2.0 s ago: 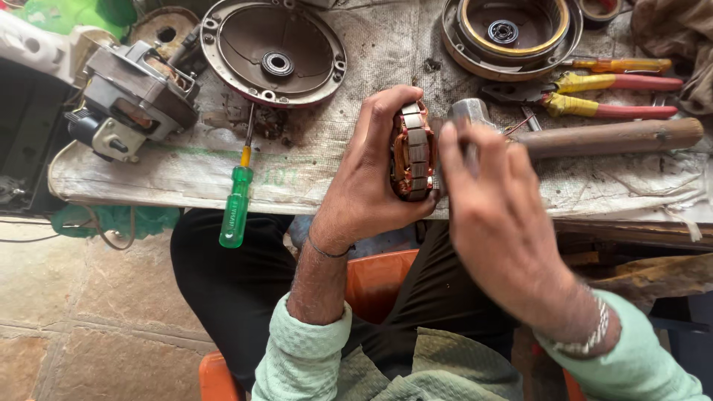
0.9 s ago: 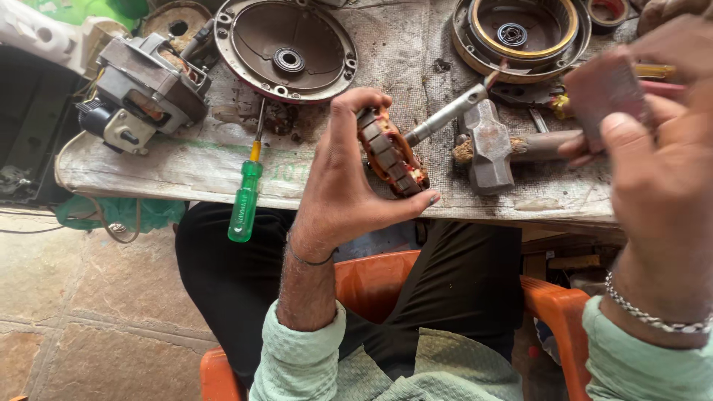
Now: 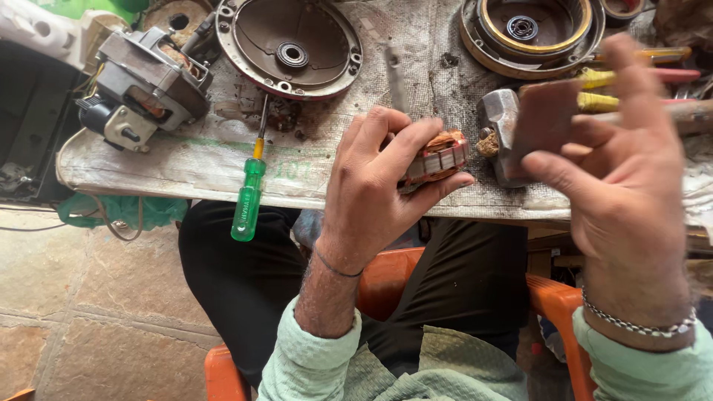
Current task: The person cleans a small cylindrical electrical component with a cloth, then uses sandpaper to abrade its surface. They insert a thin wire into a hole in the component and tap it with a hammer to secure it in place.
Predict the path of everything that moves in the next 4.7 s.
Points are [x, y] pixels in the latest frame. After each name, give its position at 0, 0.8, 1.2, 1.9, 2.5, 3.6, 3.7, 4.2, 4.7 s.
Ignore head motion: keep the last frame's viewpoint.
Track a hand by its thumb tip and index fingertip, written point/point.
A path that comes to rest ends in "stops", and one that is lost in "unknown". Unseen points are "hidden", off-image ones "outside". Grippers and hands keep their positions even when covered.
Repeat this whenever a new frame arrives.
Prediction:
copper-wound motor stator with shaft: [426, 159] [449, 172] [450, 168] [448, 164] [460, 155] [459, 162] [460, 162] [455, 158] [455, 157]
folded reddish-brown sandpaper: [543, 126] [498, 158] [475, 176] [484, 163] [503, 146] [494, 156] [490, 161] stops
left hand: [468, 186]/[433, 131] [485, 194]/[472, 142] [478, 176]/[454, 139] [478, 171]/[460, 136] [487, 167]/[480, 127] [484, 179]/[478, 135] [480, 172]/[477, 130] [479, 169]/[475, 125] [477, 166]/[473, 123]
right hand: [541, 158]/[600, 59] [495, 179]/[490, 173] [484, 197]/[472, 188] [500, 180]/[476, 170] [518, 160]/[489, 155] [512, 183]/[483, 174] [507, 182]/[484, 170] [502, 173]/[472, 169] [496, 179]/[473, 171]

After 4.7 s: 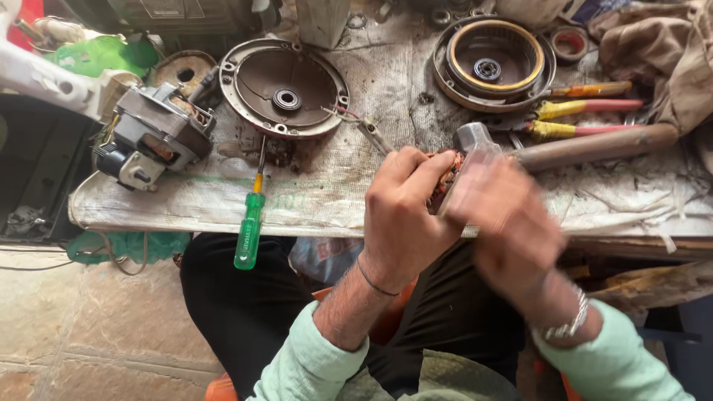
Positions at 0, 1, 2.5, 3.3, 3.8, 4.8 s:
folded reddish-brown sandpaper: [468, 184] [530, 162] [487, 162] [473, 187] [480, 173] [480, 173]
left hand: [460, 190]/[453, 152] [473, 193]/[453, 163] [475, 189]/[455, 144] [466, 201]/[460, 150] stops
right hand: [478, 201]/[457, 195] [536, 160]/[533, 164] [505, 177]/[484, 162] [480, 205]/[456, 199] [487, 204]/[467, 200] [482, 195]/[464, 191]

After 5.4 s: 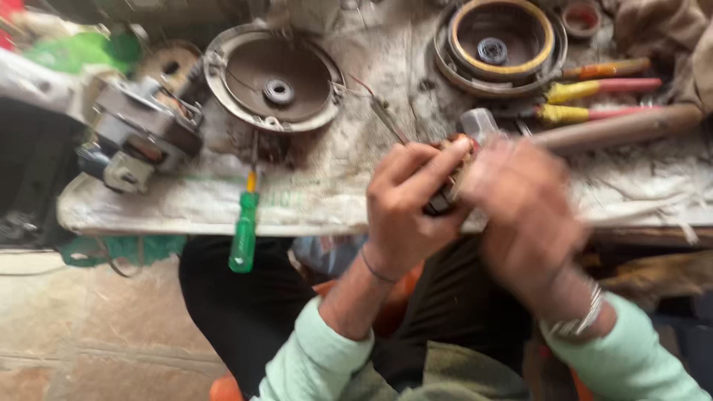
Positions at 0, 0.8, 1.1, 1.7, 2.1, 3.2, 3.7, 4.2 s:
copper-wound motor stator with shaft: [447, 176] [432, 168] [434, 168] [438, 168] [439, 168] [438, 168] [441, 168] [455, 176]
folded reddish-brown sandpaper: [475, 169] [561, 138] [546, 142] [539, 137] [536, 143] [588, 152] [610, 142] [512, 178]
left hand: [475, 188]/[468, 143] [467, 176]/[441, 130] [471, 176]/[443, 130] [476, 178]/[446, 130] [475, 179]/[446, 131] [476, 177]/[447, 130] [477, 178]/[448, 130] [483, 189]/[470, 139]
right hand: [490, 181]/[466, 176] [594, 126]/[594, 104] [553, 143]/[584, 97] [536, 170]/[561, 130] [531, 169]/[573, 105] [651, 116]/[533, 145] [599, 140]/[625, 98] [501, 181]/[516, 179]

